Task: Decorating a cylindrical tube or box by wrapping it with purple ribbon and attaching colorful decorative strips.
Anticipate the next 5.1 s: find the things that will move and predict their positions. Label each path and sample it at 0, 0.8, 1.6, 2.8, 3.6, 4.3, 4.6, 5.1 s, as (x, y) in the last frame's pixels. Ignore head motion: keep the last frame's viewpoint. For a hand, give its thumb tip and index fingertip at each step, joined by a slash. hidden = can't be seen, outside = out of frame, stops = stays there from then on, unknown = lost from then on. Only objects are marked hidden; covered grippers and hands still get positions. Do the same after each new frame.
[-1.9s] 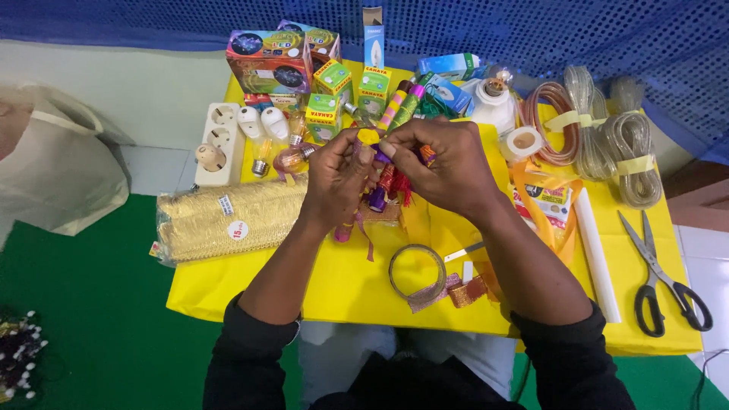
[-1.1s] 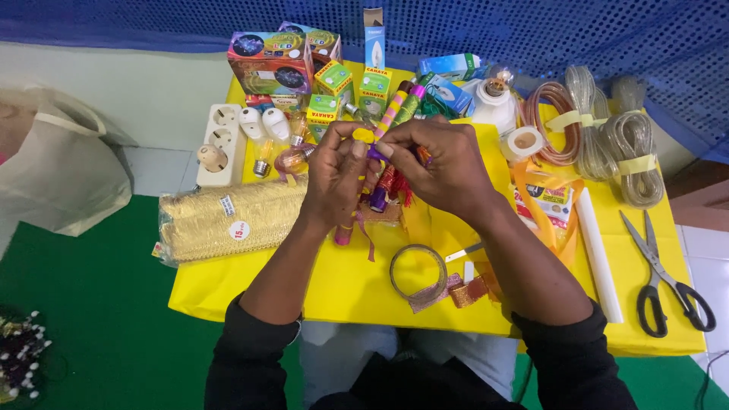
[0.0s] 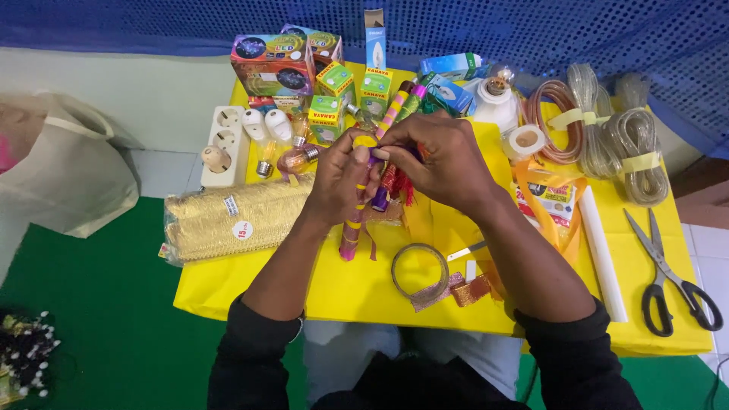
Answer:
yellow tube with pink glitter bands: (355, 198) (357, 181) (359, 189) (361, 186) (360, 185) (357, 181) (357, 183) (359, 191)
purple satin ribbon: (374, 154) (374, 136) (375, 141) (378, 139) (375, 138) (376, 137) (375, 137) (373, 146)
left hand: (359, 148)/(379, 148) (365, 144)/(359, 123) (369, 152)/(368, 136) (365, 145)/(369, 132) (360, 147)/(368, 133) (353, 142)/(362, 127) (351, 139)/(361, 127) (370, 161)/(370, 140)
right hand: (384, 148)/(378, 143) (401, 131)/(390, 129) (397, 137)/(387, 133) (397, 135)/(389, 129) (399, 133)/(391, 127) (404, 134)/(396, 136) (400, 138)/(393, 140) (395, 138)/(389, 141)

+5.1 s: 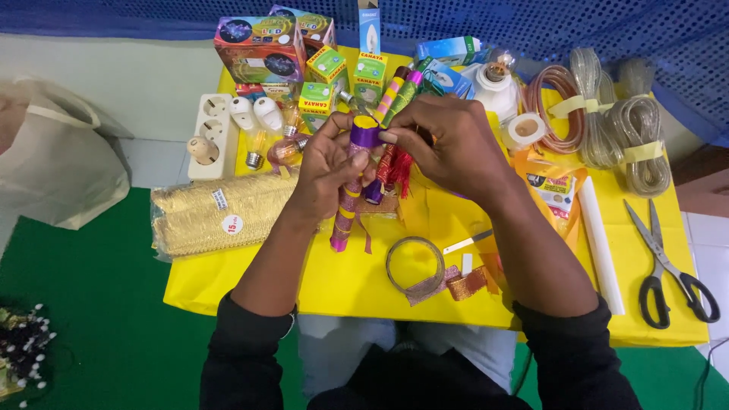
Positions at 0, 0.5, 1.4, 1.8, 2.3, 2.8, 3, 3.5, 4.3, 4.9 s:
yellow tube with pink glitter bands: (352, 184) (359, 169) (404, 126) (400, 129) (393, 119) (390, 114) (388, 114) (385, 104) (364, 100) (369, 110)
purple satin ribbon: (366, 137) (374, 122) (443, 76) (438, 73) (436, 70) (436, 69) (433, 70) (428, 66) (418, 68) (416, 73)
left hand: (363, 153)/(363, 130) (356, 130)/(381, 121) (431, 82)/(446, 65) (434, 95)/(426, 65) (412, 78)/(421, 62) (419, 80)/(434, 80) (413, 80)/(428, 69) (406, 74)/(423, 67) (386, 73)/(399, 68) (399, 85)/(408, 88)
right hand: (388, 128)/(382, 132) (396, 119)/(390, 122) (455, 74)/(462, 84) (457, 71)/(452, 86) (451, 75)/(449, 85) (449, 73)/(443, 82) (447, 74)/(441, 85) (446, 80)/(437, 86) (446, 85)/(434, 84) (435, 87)/(419, 87)

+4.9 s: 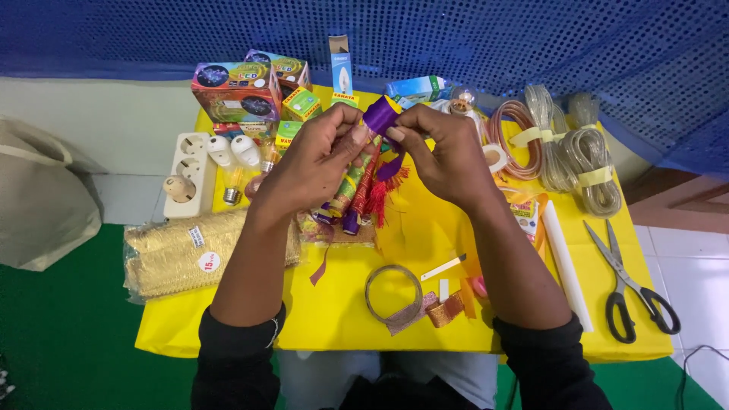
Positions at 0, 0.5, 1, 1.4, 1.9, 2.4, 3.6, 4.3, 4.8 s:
yellow tube with pink glitter bands: (339, 151) (316, 139) (318, 142) (342, 159) (333, 154) (339, 154) (330, 152) (336, 155) (334, 148)
purple satin ribbon: (382, 117) (367, 109) (368, 111) (378, 117) (376, 114) (377, 116) (374, 114) (378, 118) (372, 109)
left hand: (366, 129)/(374, 131) (351, 112)/(360, 122) (348, 120)/(358, 130) (372, 149)/(369, 134) (359, 129)/(372, 124) (371, 139)/(361, 120) (352, 124)/(366, 135) (358, 124)/(374, 128) (371, 134)/(364, 118)

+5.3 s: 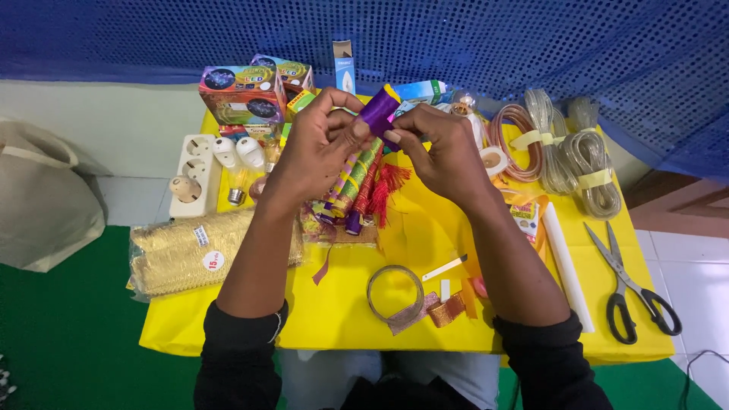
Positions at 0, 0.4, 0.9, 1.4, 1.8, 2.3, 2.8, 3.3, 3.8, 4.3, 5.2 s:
yellow tube with pink glitter bands: (339, 148) (347, 154) (351, 160) (354, 163) (355, 163) (350, 164) (354, 162) (307, 137) (317, 146) (316, 146) (285, 151)
purple satin ribbon: (379, 110) (380, 115) (382, 117) (386, 116) (387, 122) (385, 123) (383, 118) (329, 92) (347, 107) (345, 108) (311, 104)
pink glitter ribbon strip: (330, 248) (330, 248) (330, 248) (330, 248) (330, 248) (330, 248) (330, 248) (330, 248) (330, 248) (330, 248) (314, 236)
left hand: (369, 123)/(364, 109) (377, 133)/(370, 118) (359, 121)/(379, 126) (383, 132)/(383, 121) (377, 138)/(387, 128) (371, 137)/(379, 124) (385, 136)/(387, 124) (336, 107)/(331, 77) (352, 130)/(343, 103) (351, 131)/(340, 108) (317, 121)/(304, 89)
right hand: (396, 132)/(386, 129) (397, 131)/(388, 128) (398, 129)/(389, 129) (402, 126)/(395, 127) (402, 133)/(394, 137) (400, 133)/(392, 137) (390, 130)/(402, 140) (374, 169)/(378, 168) (377, 180)/(380, 175) (371, 194)/(366, 195) (332, 278)/(316, 263)

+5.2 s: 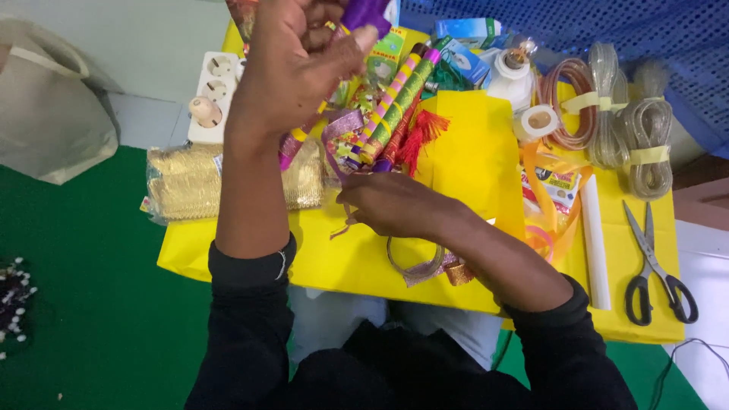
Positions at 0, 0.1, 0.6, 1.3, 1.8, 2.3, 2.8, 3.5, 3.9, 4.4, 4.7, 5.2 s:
yellow tube with pink glitter bands: (328, 71) (309, 67) (290, 57) (270, 48) (279, 49) (314, 58) (371, 96) (381, 102) (378, 98) (371, 101) (380, 91) (380, 84)
purple satin ribbon: (367, 14) (339, 10) outside outside outside outside (414, 21) (427, 31) (425, 28) (419, 30) (422, 19) (415, 12)
pink glitter ribbon strip: (338, 177) (337, 187) (329, 190) (330, 196) (331, 198) (337, 169) (396, 118) (407, 121) (402, 120) (407, 125) stops
small piece of clear tape: hidden hidden hidden hidden hidden hidden hidden hidden (451, 48) (463, 27) (488, 21) (460, 36)
left hand: (371, 37)/outside (348, 32)/outside (327, 20)/outside (310, 23)/outside (321, 33)/outside (355, 31)/outside (412, 51)/(416, 24) (421, 51)/(429, 36) (420, 50)/(423, 34) (415, 55)/(414, 37) (418, 47)/(420, 26) (415, 43)/(414, 15)
right hand: (353, 222)/(337, 205) (353, 231)/(335, 217) (364, 171)/(353, 159) (310, 135)/(309, 140) (313, 135)/(301, 140) (382, 67)/(378, 59) (459, 45)/(457, 42) (474, 49)/(462, 26) (465, 54)/(452, 32) (485, 41)/(475, 21) (513, 23)/(508, 4) (480, 41)/(484, 26)

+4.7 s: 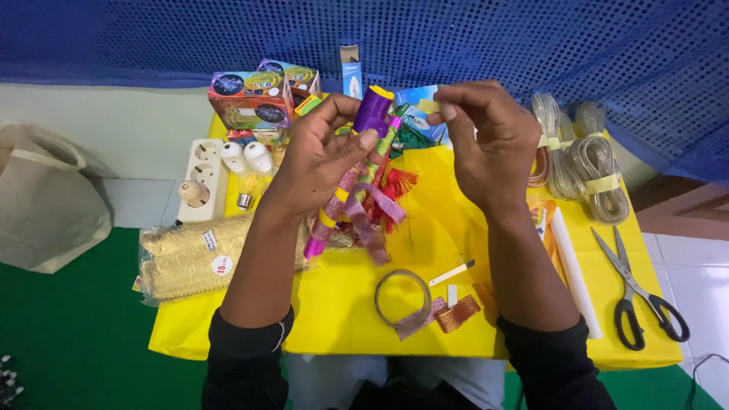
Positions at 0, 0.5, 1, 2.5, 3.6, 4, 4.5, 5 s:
yellow tube with pink glitter bands: (347, 171) (347, 164) (351, 164) (363, 160) (361, 164) (364, 164) (368, 164) (373, 161)
purple satin ribbon: (374, 112) (367, 107) (376, 112) (381, 120) (379, 118) (382, 119) (388, 121) (387, 114)
small piece of clear tape: (428, 107) (407, 122) (392, 138) (397, 138) hidden hidden hidden hidden
left hand: (373, 134)/(374, 116) (371, 131)/(368, 108) (378, 136)/(376, 110) (388, 149)/(377, 112) (387, 147)/(374, 110) (390, 149)/(376, 110) (390, 148)/(383, 114) (385, 133)/(394, 110)
right hand: (449, 106)/(441, 95) (424, 125)/(424, 114) (404, 139)/(412, 119) (406, 136)/(411, 122) (406, 135)/(414, 112) (406, 134)/(412, 109) (410, 132)/(417, 104) (407, 131)/(417, 112)

